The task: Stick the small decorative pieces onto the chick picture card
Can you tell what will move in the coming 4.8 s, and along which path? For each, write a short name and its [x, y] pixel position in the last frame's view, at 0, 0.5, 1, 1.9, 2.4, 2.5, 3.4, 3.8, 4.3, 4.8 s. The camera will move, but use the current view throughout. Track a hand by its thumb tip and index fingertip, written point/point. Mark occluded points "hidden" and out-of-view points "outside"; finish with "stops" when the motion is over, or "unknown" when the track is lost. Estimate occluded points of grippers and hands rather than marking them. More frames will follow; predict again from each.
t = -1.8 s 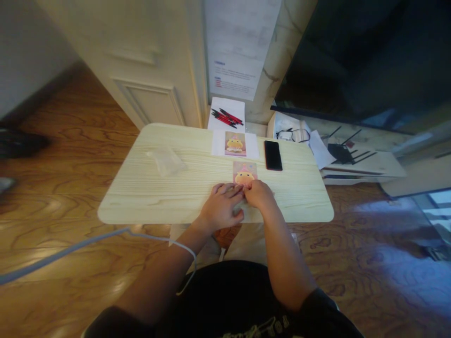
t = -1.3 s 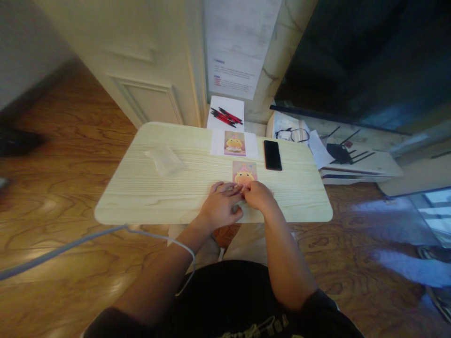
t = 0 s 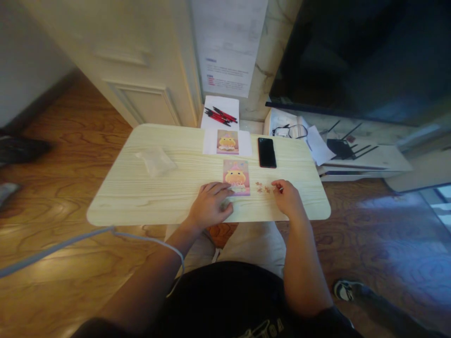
small pink puzzle piece: [273, 187] [267, 190] [255, 189] [244, 186] [244, 186] [244, 186] [248, 187] [252, 190] [255, 187] hidden
left hand: [230, 204]/[235, 195] [229, 203]/[233, 197] [228, 201]/[232, 196] [230, 204]/[235, 196] [231, 204]/[235, 195] [230, 204]/[236, 195] [230, 203]/[234, 196] [226, 194]/[224, 181] [226, 196]/[229, 185] [226, 197]/[228, 186]
right hand: [275, 188]/[272, 185] [269, 194]/[267, 192] [256, 191]/[254, 189] [246, 190]/[244, 187] [245, 190]/[244, 187] [245, 190]/[243, 187] [254, 189]/[248, 186] [255, 193]/[251, 192] [257, 193]/[253, 186] [247, 195]/[243, 190]

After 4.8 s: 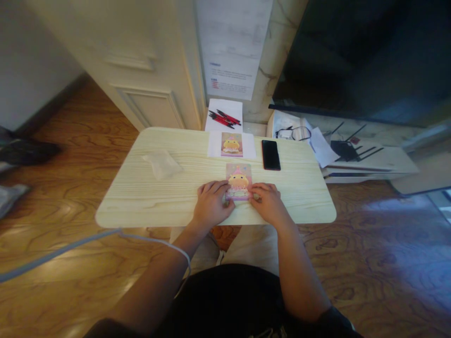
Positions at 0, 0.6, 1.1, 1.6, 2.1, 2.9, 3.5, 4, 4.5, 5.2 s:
left hand: [231, 199]/[233, 188] [226, 200]/[232, 187] [227, 200]/[231, 187] [228, 202]/[231, 189] [228, 201]/[231, 188] [228, 201]/[231, 189] [228, 201]/[232, 187] [254, 190]/[256, 171] [268, 174]/[268, 156] [266, 174]/[266, 156]
right hand: [252, 197]/[248, 193] [250, 197]/[246, 190] [264, 193]/[256, 187] [271, 198]/[267, 191] [263, 175]/[274, 164] [261, 183]/[275, 170] [259, 185]/[271, 170] [258, 180]/[265, 166] [264, 156]/[279, 148] [263, 157]/[280, 148]

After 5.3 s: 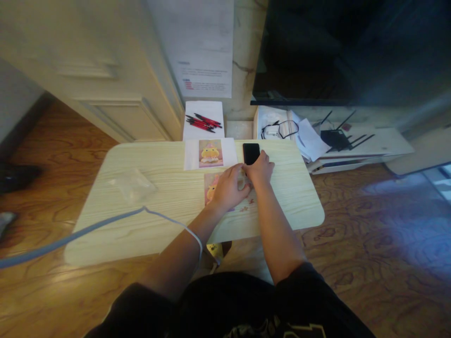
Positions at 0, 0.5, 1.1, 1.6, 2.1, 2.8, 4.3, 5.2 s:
left hand: [247, 185]/[245, 165] [238, 186]/[235, 168] [218, 203]/[217, 187] [225, 203]/[223, 185] [237, 202]/[236, 185] [247, 197]/[247, 179] [250, 190]/[249, 174] [246, 194]/[245, 178]
right hand: [245, 164]/[262, 151] [247, 170]/[267, 157] [248, 184]/[257, 174] [245, 179]/[258, 164] [248, 179]/[257, 171] [250, 179]/[256, 168] [250, 177]/[259, 156] [249, 180]/[259, 162]

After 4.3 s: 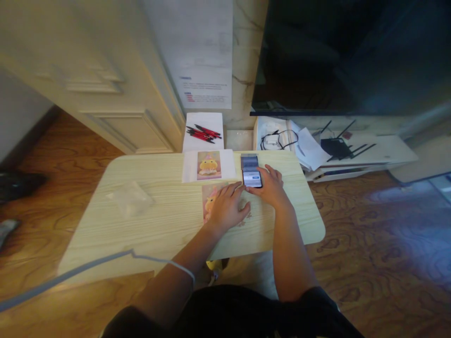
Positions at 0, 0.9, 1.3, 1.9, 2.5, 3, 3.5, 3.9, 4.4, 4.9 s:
left hand: [247, 204]/[247, 187] [243, 209]/[242, 192] [243, 208]/[242, 191] [241, 209]/[240, 193] [242, 207]/[241, 191] [238, 203]/[238, 189] [238, 203]/[237, 188] [236, 203]/[235, 188] [235, 204]/[233, 190] [219, 211]/[218, 194]
right hand: [248, 190]/[257, 168] [246, 193]/[257, 175] [247, 194]/[257, 175] [247, 196]/[260, 175] [247, 190]/[260, 172] [246, 180]/[258, 163] [243, 177]/[254, 160] [245, 178]/[257, 162] [247, 184]/[259, 168] [247, 194]/[263, 173]

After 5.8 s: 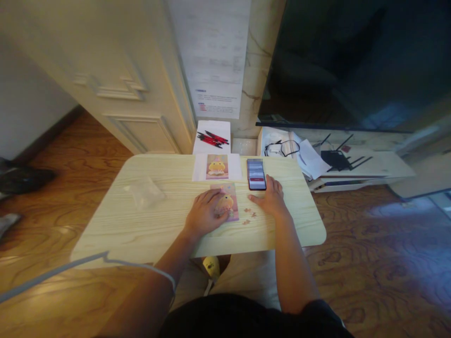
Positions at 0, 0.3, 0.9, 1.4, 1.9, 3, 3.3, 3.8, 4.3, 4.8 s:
small pink puzzle piece: hidden hidden hidden hidden hidden hidden [248, 211] [247, 211] [245, 212] [230, 214]
left hand: [227, 211]/[226, 195] [227, 211]/[227, 195] [227, 211]/[226, 195] [226, 211]/[226, 195] [227, 211]/[226, 195] [222, 225]/[221, 206] [220, 224]/[221, 209] stops
right hand: [251, 196]/[267, 175] [251, 196]/[268, 175] [251, 196]/[267, 175] [251, 196]/[267, 175] [250, 196]/[267, 175] [248, 223]/[249, 211] [255, 218]/[250, 211] [251, 215]/[248, 209] [251, 216]/[247, 213] [235, 217]/[229, 215]

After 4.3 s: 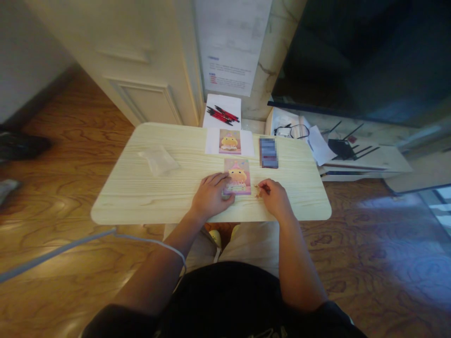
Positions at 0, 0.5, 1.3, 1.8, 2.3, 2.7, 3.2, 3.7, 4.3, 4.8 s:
small pink puzzle piece: [257, 186] [244, 186] [260, 184] hidden hidden hidden hidden hidden hidden hidden
small pink puzzle piece: hidden hidden hidden [265, 191] [264, 189] [249, 184] [244, 182] [246, 183] [244, 184] [238, 187]
right hand: [263, 189]/[258, 187] [248, 189]/[242, 187] [263, 185]/[260, 183] [269, 191]/[267, 188] [266, 191]/[265, 189] [249, 187]/[247, 185] [243, 187]/[242, 188] [244, 186]/[244, 188] [245, 186]/[244, 185] [241, 189]/[237, 187]

